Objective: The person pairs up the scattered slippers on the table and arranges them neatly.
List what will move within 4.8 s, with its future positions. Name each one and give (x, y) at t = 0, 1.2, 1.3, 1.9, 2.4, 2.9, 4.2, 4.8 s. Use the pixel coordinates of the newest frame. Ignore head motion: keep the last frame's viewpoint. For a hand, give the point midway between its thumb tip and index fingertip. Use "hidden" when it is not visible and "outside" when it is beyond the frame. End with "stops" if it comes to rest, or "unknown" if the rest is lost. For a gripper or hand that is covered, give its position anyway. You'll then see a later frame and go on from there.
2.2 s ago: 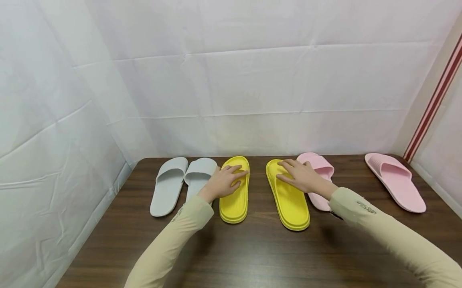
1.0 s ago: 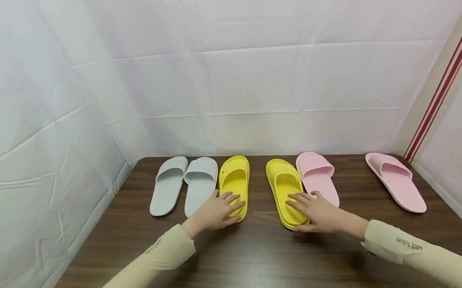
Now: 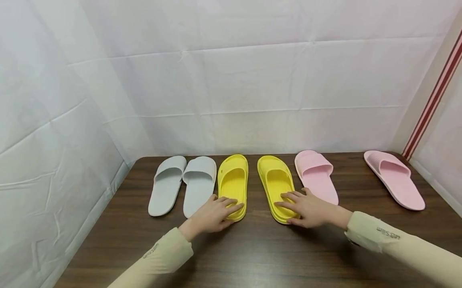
yellow slipper: (279, 189) (264, 182) stops
left hand: (234, 210) (233, 205) (233, 205) (236, 204) (240, 196) (253, 190) (302, 200) (313, 205)
right hand: (274, 209) (257, 201) (256, 201) (266, 202) (283, 201) (302, 191) (361, 182) (376, 189)

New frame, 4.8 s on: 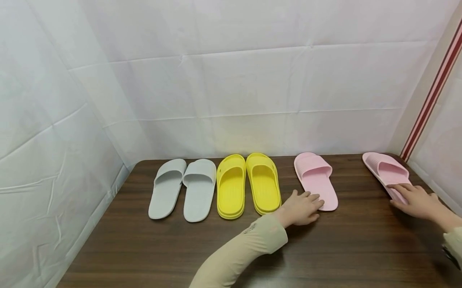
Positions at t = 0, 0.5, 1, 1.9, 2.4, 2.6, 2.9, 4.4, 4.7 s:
pink slipper: (316, 181) (316, 181) (314, 182) (306, 184) (302, 184) (301, 184) (302, 184) (296, 183) (296, 183)
pink slipper: (393, 181) (393, 181) (392, 181) (376, 183) (363, 184) (358, 185) (357, 185) (342, 184) (336, 183)
left hand: (313, 207) (314, 210) (311, 212) (301, 211) (297, 210) (296, 210) (295, 211) (291, 216) (291, 215)
right hand: (375, 190) (379, 191) (378, 192) (363, 197) (353, 201) (350, 203) (351, 204) (335, 204) (328, 202)

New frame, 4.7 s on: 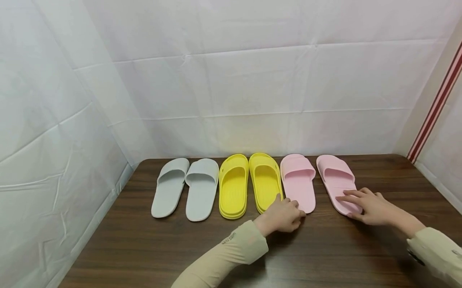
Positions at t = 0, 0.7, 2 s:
right hand: (332, 203) (326, 199) (322, 198)

